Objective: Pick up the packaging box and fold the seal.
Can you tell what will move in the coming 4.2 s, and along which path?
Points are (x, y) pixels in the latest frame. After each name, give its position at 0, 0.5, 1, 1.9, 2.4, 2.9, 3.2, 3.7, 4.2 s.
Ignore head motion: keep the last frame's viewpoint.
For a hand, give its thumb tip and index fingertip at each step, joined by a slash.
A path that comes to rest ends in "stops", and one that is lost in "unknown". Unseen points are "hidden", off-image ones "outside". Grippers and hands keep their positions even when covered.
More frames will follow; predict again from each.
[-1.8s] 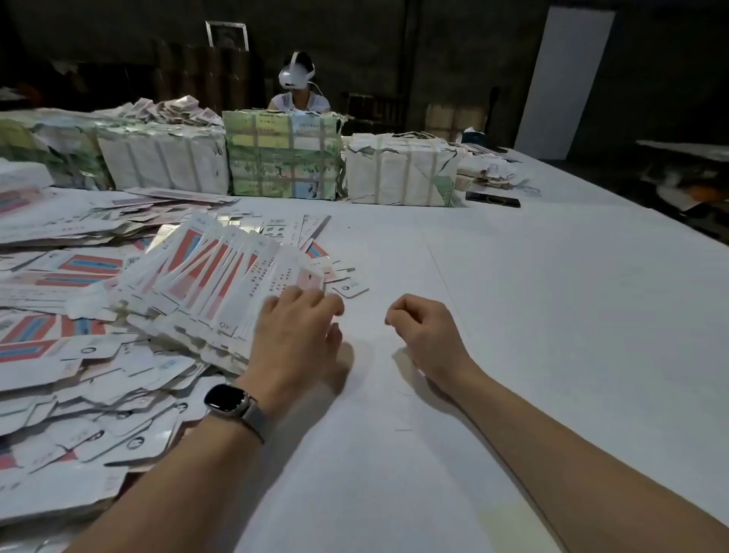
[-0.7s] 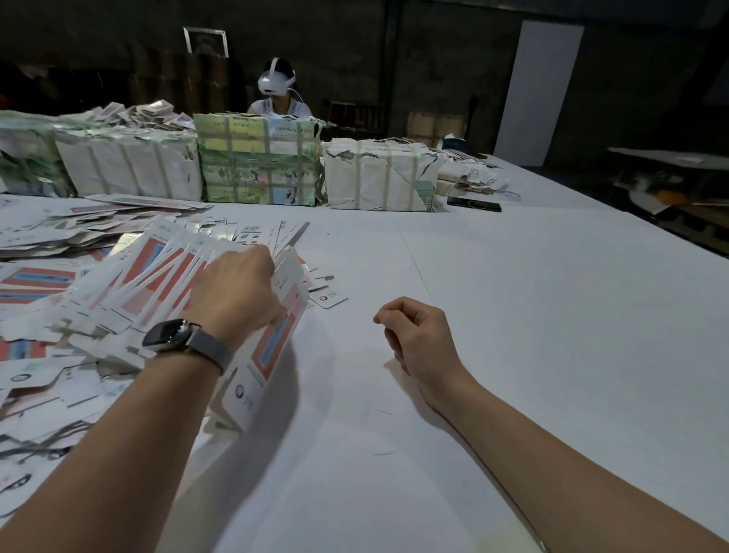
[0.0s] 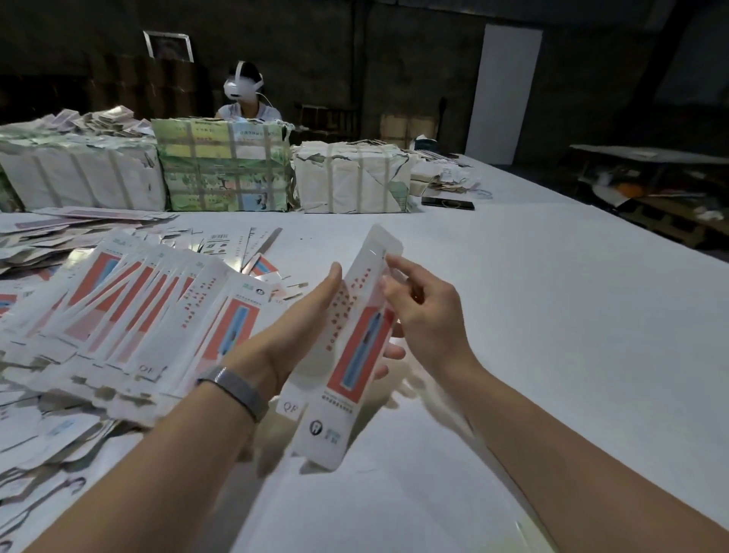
white and red toothbrush box: (351, 342) (358, 358) (375, 339) (374, 343) (403, 411) (377, 422) (371, 416) (362, 422) (360, 426)
left hand: (348, 267)/(380, 320) (380, 280)/(407, 335) (398, 318)/(401, 295) (366, 265)/(347, 222) (370, 305)/(369, 274) (371, 298)/(373, 290) (371, 304)/(362, 269) (376, 300)/(377, 277) (376, 298)/(379, 272)
right hand: (386, 273)/(383, 252) (400, 258)/(412, 291) (407, 245)/(422, 241) (384, 258)/(383, 222) (389, 305)/(391, 266) (387, 309)/(379, 298) (392, 303)/(393, 265) (382, 288)/(371, 282) (392, 274)/(375, 280)

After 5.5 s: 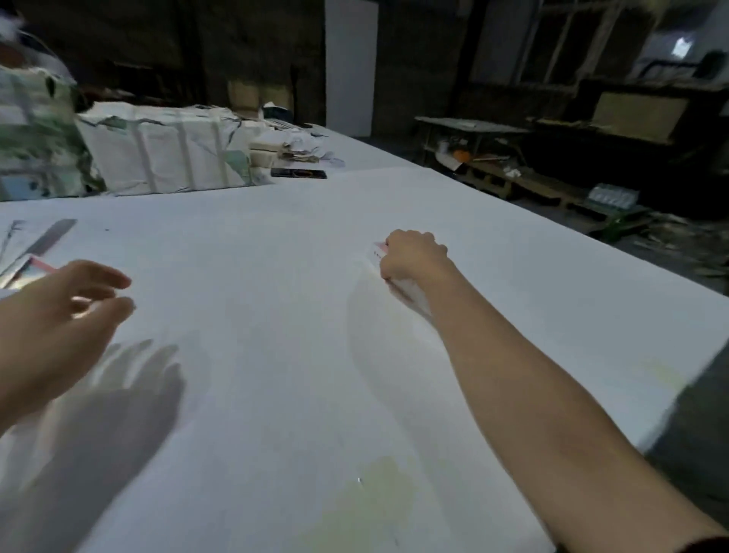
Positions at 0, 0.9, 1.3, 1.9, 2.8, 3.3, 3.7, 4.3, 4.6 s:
white and red toothbrush box: (408, 287) (438, 281) stops
white and red toothbrush box: hidden (56, 412) (104, 366) (98, 397) (81, 391) (108, 406) (114, 414) (123, 434) (84, 432)
right hand: (390, 263)/(391, 258) (166, 284)/(157, 260) (176, 263)/(180, 215) (163, 253)/(194, 260) (161, 255)/(161, 208) (188, 276)/(181, 251) (193, 265)/(177, 250) (200, 257)/(177, 260) (203, 234)/(170, 245)

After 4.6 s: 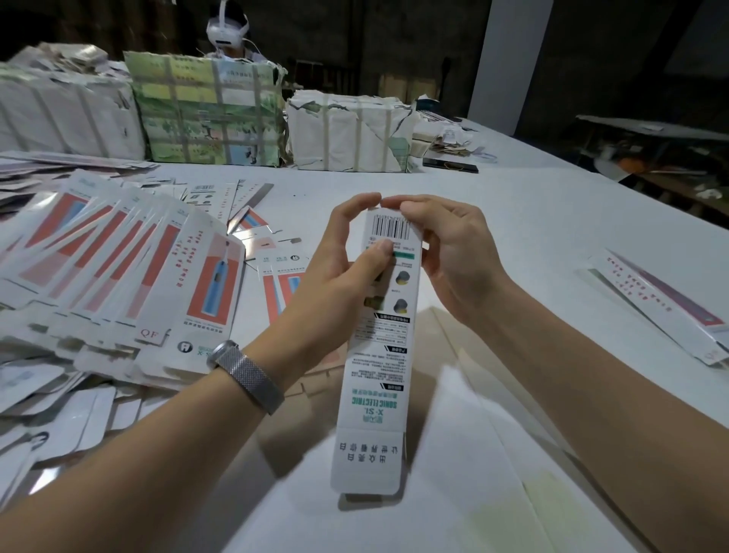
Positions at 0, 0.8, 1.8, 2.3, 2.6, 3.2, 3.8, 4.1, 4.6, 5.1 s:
white and red toothbrush box: (379, 348) (381, 331) (697, 323) (669, 308) stops
white and red toothbrush box: (289, 286) (289, 286) (289, 286) (344, 331) (323, 302) (266, 258) (351, 290) (345, 300) (366, 299) (368, 294)
left hand: (386, 242)/(385, 202) (368, 217)/(366, 202) (368, 296)/(351, 278) (359, 309)/(349, 255) (337, 315)/(329, 243) (316, 301)/(276, 212) (352, 273)/(385, 201) (364, 207)/(401, 221) (376, 203)/(417, 244) (375, 204)/(358, 153)
right hand: (405, 207)/(382, 212) (385, 201)/(366, 191) (601, 270)/(599, 259) (378, 270)/(364, 249) (367, 283)/(353, 263) (368, 282)/(357, 260) (391, 204)/(389, 172) (382, 210)/(380, 184) (400, 185)/(411, 216) (394, 186)/(409, 156)

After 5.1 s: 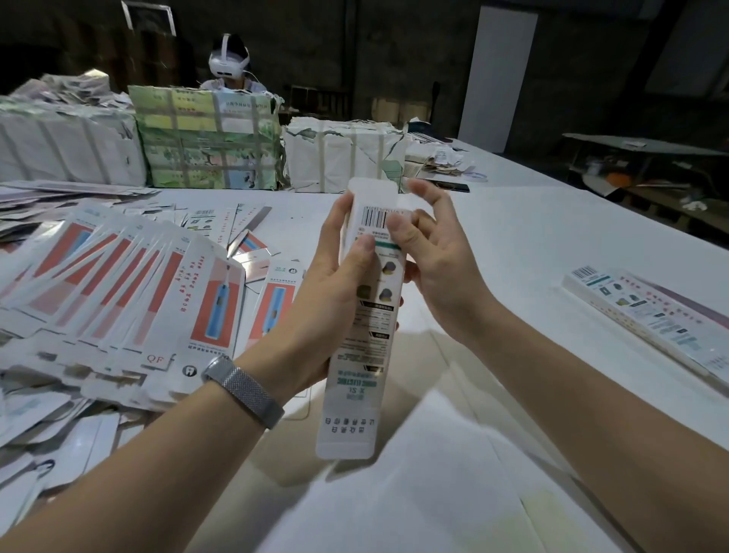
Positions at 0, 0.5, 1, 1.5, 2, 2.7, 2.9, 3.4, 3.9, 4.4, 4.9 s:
white and red toothbrush box: (364, 322) (372, 339) (378, 347) (378, 355) (382, 367) (369, 357) (370, 351) (414, 325) (630, 329) (633, 310) (633, 310)
white and red toothbrush box: (275, 310) (275, 310) (275, 310) (275, 310) (275, 310) (275, 310) (275, 310) (275, 310) (298, 295) (322, 293) (329, 302)
left hand: (370, 231)/(353, 183) (367, 241)/(369, 208) (375, 246)/(375, 208) (381, 252)/(383, 218) (394, 260)/(379, 196) (372, 245)/(375, 222) (369, 241)/(371, 216) (362, 213)/(370, 205) (334, 334)/(321, 296) (319, 325)/(324, 255) (346, 263)/(353, 223)
right hand: (387, 213)/(401, 185) (395, 218)/(397, 181) (397, 227)/(396, 194) (401, 215)/(391, 238) (398, 230)/(386, 235) (405, 214)/(376, 226) (395, 215)/(368, 220) (360, 254)/(382, 190) (559, 274)/(567, 264) (433, 259)/(423, 244) (344, 211)/(350, 186)

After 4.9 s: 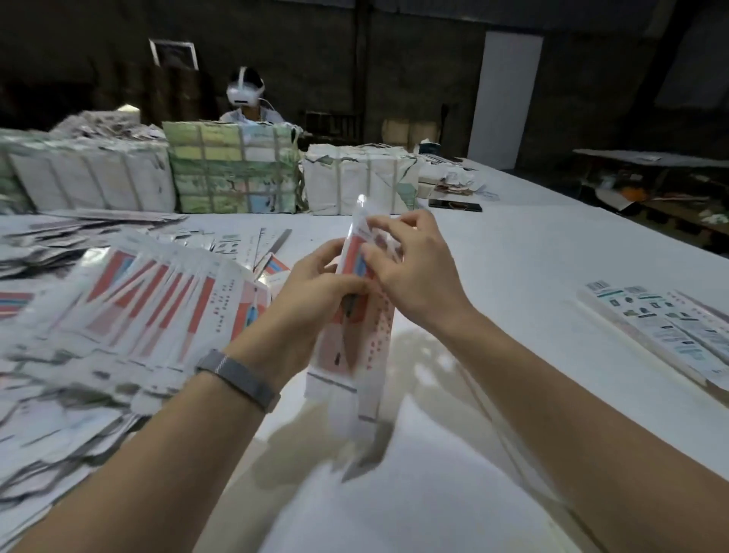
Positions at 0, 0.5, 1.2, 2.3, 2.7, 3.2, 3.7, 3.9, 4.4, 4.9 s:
white and red toothbrush box: (355, 325) (392, 322) (359, 338) (374, 340) (386, 347) (381, 355) (380, 360) (379, 359) (380, 366) (375, 374)
left hand: (369, 286)/(376, 249) (399, 285)/(376, 227) (348, 225)/(397, 253) (385, 258)/(365, 221) (401, 270)/(368, 211) (409, 277)/(383, 231) (414, 286)/(379, 215) (413, 289)/(385, 215) (410, 284)/(398, 228) (413, 287)/(407, 235)
right hand: (367, 238)/(371, 214) (400, 220)/(395, 188) (374, 245)/(373, 239) (385, 234)/(373, 231) (406, 251)/(397, 204) (396, 229)/(393, 238) (396, 237)/(383, 237) (398, 235)/(383, 234) (402, 238)/(386, 234) (414, 242)/(407, 247)

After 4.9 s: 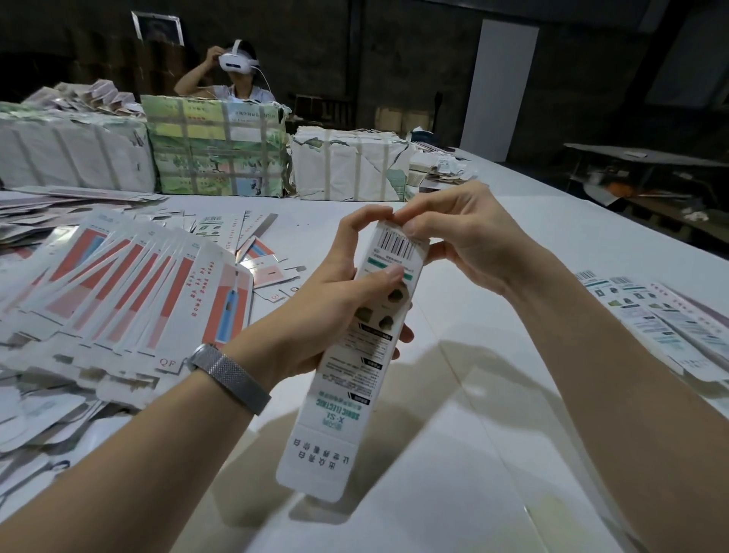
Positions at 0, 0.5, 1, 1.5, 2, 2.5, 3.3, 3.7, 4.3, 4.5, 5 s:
white and red toothbrush box: (355, 359) (351, 349) (355, 340) (381, 329) (542, 312) (643, 330) stops
white and red toothbrush box: (226, 318) (226, 318) (226, 318) (226, 318) (226, 318) (249, 280) (318, 264) (369, 309) (360, 290) (357, 302) (362, 334)
left hand: (400, 271)/(395, 216) (384, 254)/(375, 211) (370, 242)/(356, 211) (357, 209)/(354, 200) (358, 264)/(366, 250) (299, 314)/(291, 289) (318, 266)/(337, 219) (359, 273)/(357, 223) (354, 257)/(401, 244) (356, 260)/(380, 234) (404, 299)/(375, 216)
right hand: (402, 224)/(394, 229) (388, 225)/(365, 212) (375, 220)/(355, 218) (351, 220)/(356, 182) (507, 283)/(512, 280) (522, 247)/(513, 233) (364, 268)/(375, 227) (380, 241)/(400, 186) (383, 216)/(390, 174) (370, 226)/(380, 193) (380, 229)/(400, 245)

